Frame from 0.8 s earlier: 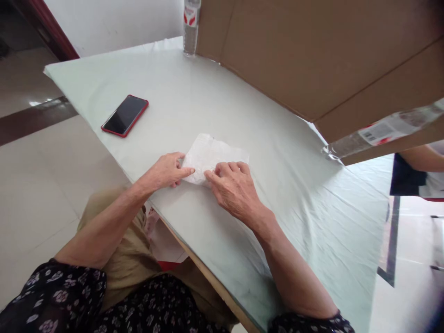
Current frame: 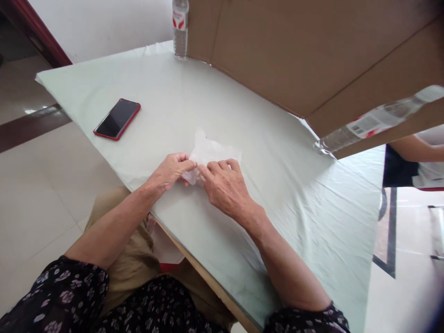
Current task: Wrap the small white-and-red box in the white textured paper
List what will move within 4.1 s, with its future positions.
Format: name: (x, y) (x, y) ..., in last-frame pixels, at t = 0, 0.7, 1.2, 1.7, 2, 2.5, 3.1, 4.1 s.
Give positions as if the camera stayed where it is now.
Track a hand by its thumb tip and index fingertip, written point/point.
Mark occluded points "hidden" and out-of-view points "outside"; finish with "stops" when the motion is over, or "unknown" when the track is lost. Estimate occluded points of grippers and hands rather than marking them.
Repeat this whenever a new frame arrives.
white textured paper: (212, 155) (219, 162) (220, 165) (218, 161) (214, 160) stops
left hand: (198, 165)/(192, 167) (206, 176)/(212, 174) (209, 184)/(213, 180) (211, 185)/(215, 180) (211, 184)/(215, 181) (213, 183)/(216, 167) (212, 182)/(216, 173) (212, 182)/(217, 178)
right hand: (209, 177)/(202, 173) (226, 174)/(221, 174) (226, 177)/(239, 164) (225, 175)/(239, 153) (217, 173)/(232, 155) (217, 188)/(213, 163) (225, 182)/(224, 157) (214, 159)/(215, 160)

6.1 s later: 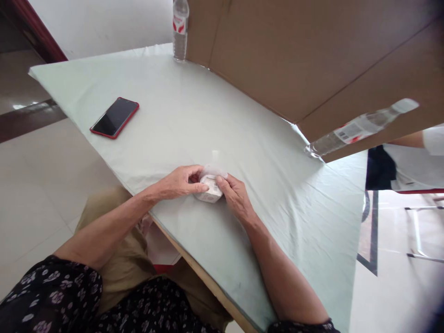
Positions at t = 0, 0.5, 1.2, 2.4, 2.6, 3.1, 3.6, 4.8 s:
left hand: (209, 187)/(208, 182) (210, 187)/(215, 168) (210, 190)/(216, 167) (210, 191)/(217, 167) (210, 190)/(216, 166) (210, 191)/(219, 167) (212, 187)/(212, 160) (212, 189)/(212, 162)
right hand: (216, 176)/(210, 181) (222, 181)/(220, 175) (222, 181)/(216, 177) (216, 178)/(213, 175) (217, 178)/(216, 180) (218, 180)/(215, 174) (214, 186)/(225, 162) (219, 172)/(218, 165)

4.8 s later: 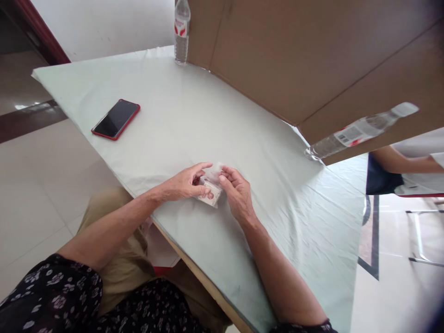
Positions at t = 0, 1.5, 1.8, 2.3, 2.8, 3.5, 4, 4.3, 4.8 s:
small white-and-red box: (210, 193) (206, 181) stops
left hand: (213, 191)/(213, 164) (205, 176)/(208, 173) (205, 176)/(208, 173) (192, 170)/(200, 157) (185, 171)/(196, 165) (192, 172)/(195, 160) (192, 174)/(193, 161) (186, 184)/(185, 167) (173, 197)/(172, 176)
right hand: (219, 174)/(218, 167) (213, 184)/(208, 185) (227, 179)/(226, 173) (227, 176)/(225, 165) (223, 183)/(216, 168) (222, 183)/(214, 168) (223, 182)/(222, 170) (226, 201)/(232, 187) (301, 267)/(314, 261)

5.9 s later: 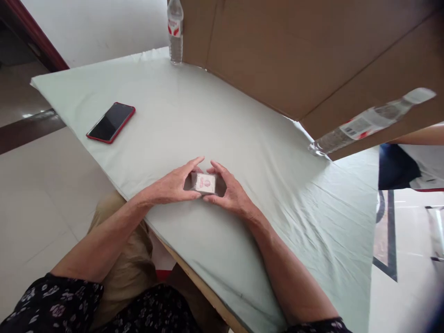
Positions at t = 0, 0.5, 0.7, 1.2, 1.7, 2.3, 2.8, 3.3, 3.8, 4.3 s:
white textured paper: (205, 183) (203, 184) (204, 185) (204, 185) (207, 181) (213, 177) (209, 178) (214, 173) (213, 172) (214, 168)
small white-and-red box: (205, 183) (204, 184) (205, 185) (204, 185) (208, 184) (209, 191) (206, 194) (206, 188) stops
left hand: (198, 195)/(202, 157) (196, 191)/(208, 161) (196, 192)/(208, 161) (197, 194)/(211, 162) (199, 192)/(211, 158) (205, 190)/(208, 164) (201, 182)/(209, 167) (195, 171)/(197, 160) (192, 173)/(188, 179) (177, 159)/(179, 156)
right hand: (202, 198)/(208, 161) (201, 197)/(207, 168) (205, 196)/(211, 170) (211, 186)/(207, 188) (221, 164)/(218, 168) (224, 128)/(224, 135) (212, 166)/(225, 175) (231, 165)/(231, 172) (228, 160)/(228, 166) (254, 155)/(254, 155)

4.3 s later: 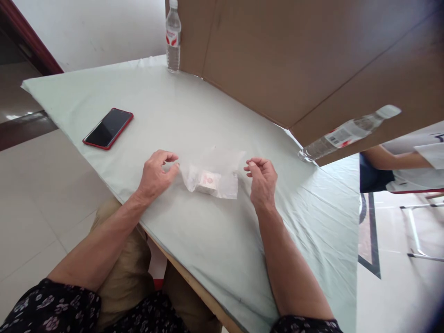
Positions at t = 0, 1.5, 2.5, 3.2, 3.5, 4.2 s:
white textured paper: (212, 174) (204, 184) (201, 181) stops
small white-and-red box: (209, 182) (222, 176) (266, 190) (266, 190) (266, 190) (214, 178)
left hand: (176, 166)/(178, 163) (195, 209)/(199, 169) unknown
right hand: (250, 162)/(250, 162) (223, 184)/(221, 168) (203, 197)/(212, 174) (201, 196)/(212, 174) (224, 192)/(223, 180) (209, 184)/(207, 167)

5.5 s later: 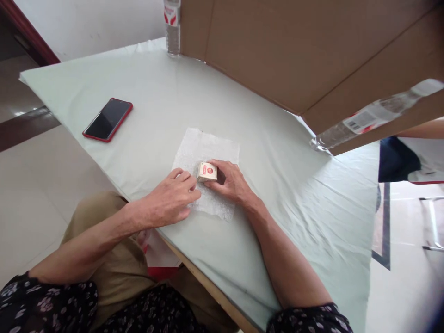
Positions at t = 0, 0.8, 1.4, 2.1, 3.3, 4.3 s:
white textured paper: (207, 172) (211, 158) (211, 160) (210, 157) (205, 158) (214, 157)
left hand: (189, 201)/(190, 199) (206, 167)/(202, 171) (203, 171)/(202, 175) (203, 171)/(203, 173) (182, 165)/(175, 153) (198, 164)/(191, 166)
right hand: (206, 180)/(205, 163) (216, 171)/(221, 173) (216, 171)/(221, 175) (213, 183)/(206, 181) (208, 180)/(202, 179) (205, 179)/(201, 179)

